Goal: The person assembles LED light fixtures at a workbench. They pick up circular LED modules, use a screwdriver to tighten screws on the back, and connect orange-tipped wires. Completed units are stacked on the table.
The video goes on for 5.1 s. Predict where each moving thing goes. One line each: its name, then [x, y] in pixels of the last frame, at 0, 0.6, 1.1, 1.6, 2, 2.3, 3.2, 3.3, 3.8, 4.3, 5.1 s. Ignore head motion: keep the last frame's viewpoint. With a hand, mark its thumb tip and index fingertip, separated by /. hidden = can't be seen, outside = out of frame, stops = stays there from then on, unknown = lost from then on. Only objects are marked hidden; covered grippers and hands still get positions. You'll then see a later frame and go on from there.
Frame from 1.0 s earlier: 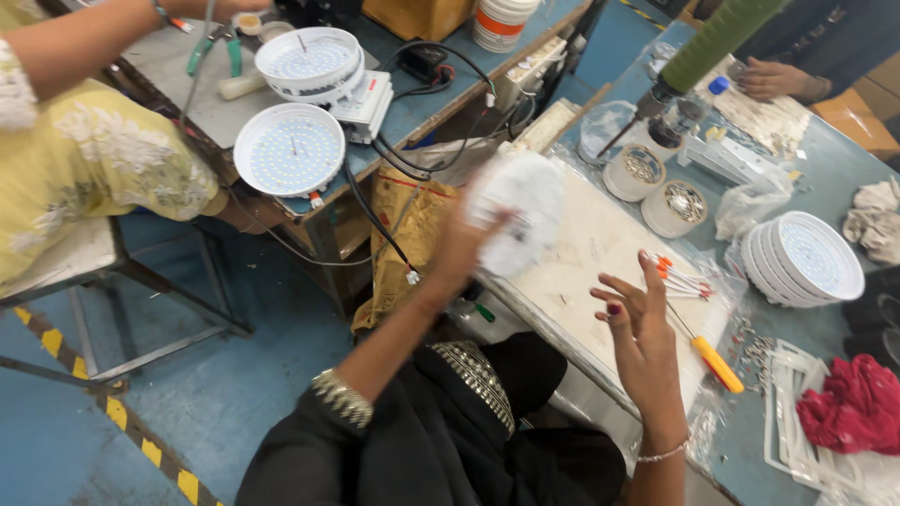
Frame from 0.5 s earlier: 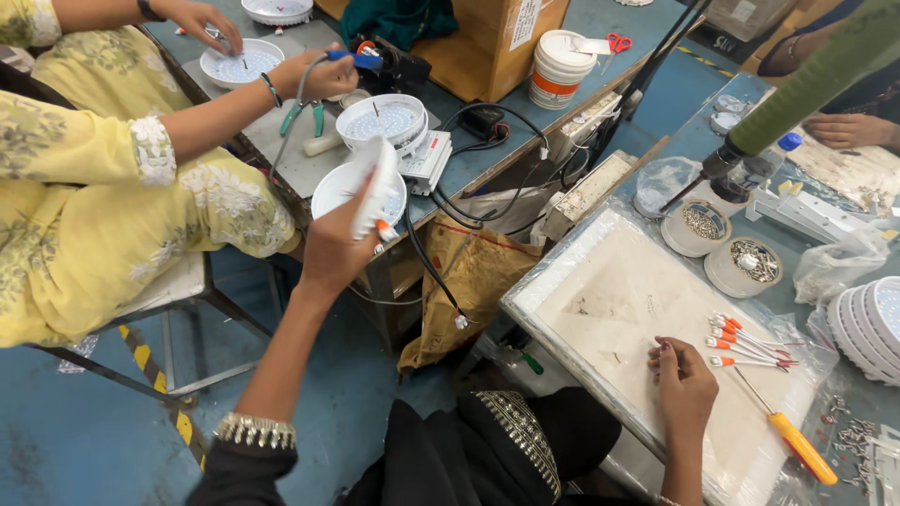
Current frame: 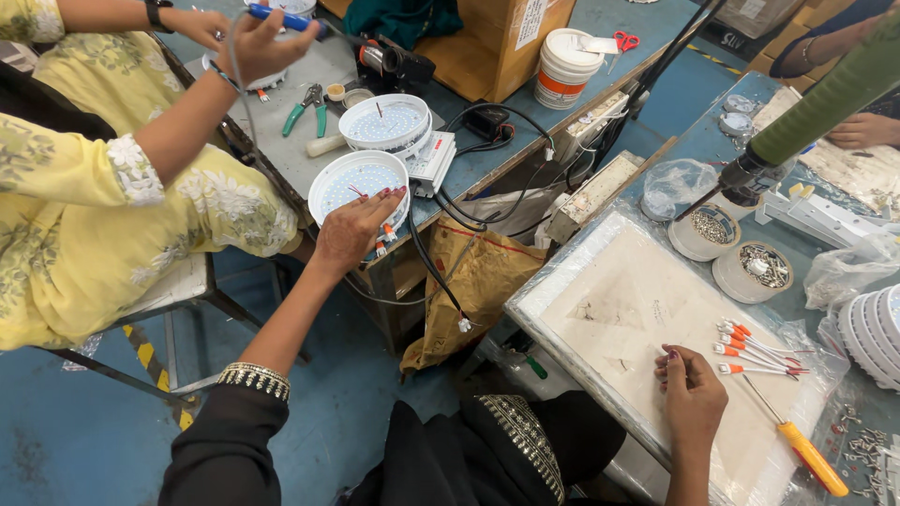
white round LED module: [890, 323] [890, 323] [890, 323] [890, 323] [890, 323] [890, 323] outside outside [736, 359] [656, 332] [675, 337]
yellow-handled screwdriver: [792, 434] [792, 434] [792, 434] [792, 434] [792, 434] [792, 434] [792, 434] [792, 434] [789, 438] [788, 441] [703, 406]
left hand: [381, 214]/[400, 189] [379, 236]/[399, 188] [318, 178]/[416, 170] [519, 235]/[664, 314] outside outside outside outside [677, 354]/[684, 325] [654, 323]/[655, 315] [674, 330]/[687, 313]
right hand: [674, 355]/[666, 350] [672, 355]/[664, 348] [672, 356]/[663, 350] [669, 362]/[659, 356] [669, 366]/[659, 360] [671, 365]/[659, 359] outside outside [802, 423]/[800, 392] [783, 452]/[798, 441] [702, 416]/[696, 392]

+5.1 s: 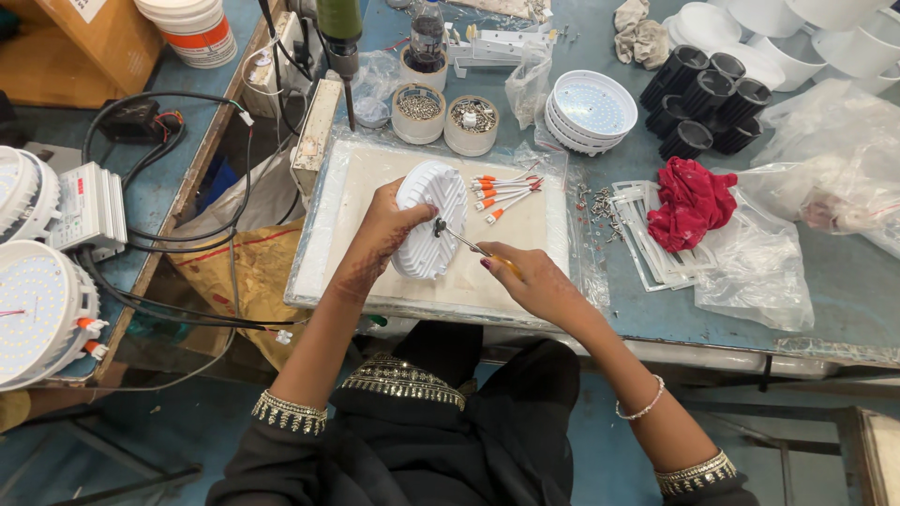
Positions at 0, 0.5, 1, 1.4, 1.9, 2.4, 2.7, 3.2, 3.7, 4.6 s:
white round LED module: [429, 219] [429, 211] [428, 194] [422, 183] [418, 187] [410, 194] [407, 195] [413, 197] [413, 214] [382, 241]
yellow-handled screwdriver: [485, 254] [483, 246] [484, 246] [485, 244] [483, 248] [484, 241] [491, 239] [499, 247] [509, 245] [550, 232]
left hand: [434, 211]/[438, 189] [431, 211]/[435, 191] [438, 217]/[447, 199] [434, 218]/[443, 201] [436, 220]/[444, 202] [439, 218]/[446, 203] [437, 215]/[447, 199] [441, 224]/[447, 206] [435, 222]/[429, 208] [391, 238]/[393, 218]
right hand: [485, 264]/[477, 247] [483, 261]/[479, 240] [478, 251]/[474, 239] [486, 243]/[472, 242] [482, 260]/[479, 242] [482, 241]/[474, 241] [514, 257]/[487, 225] [492, 248]/[475, 260] [512, 258]/[509, 240] [537, 180]/[538, 173]

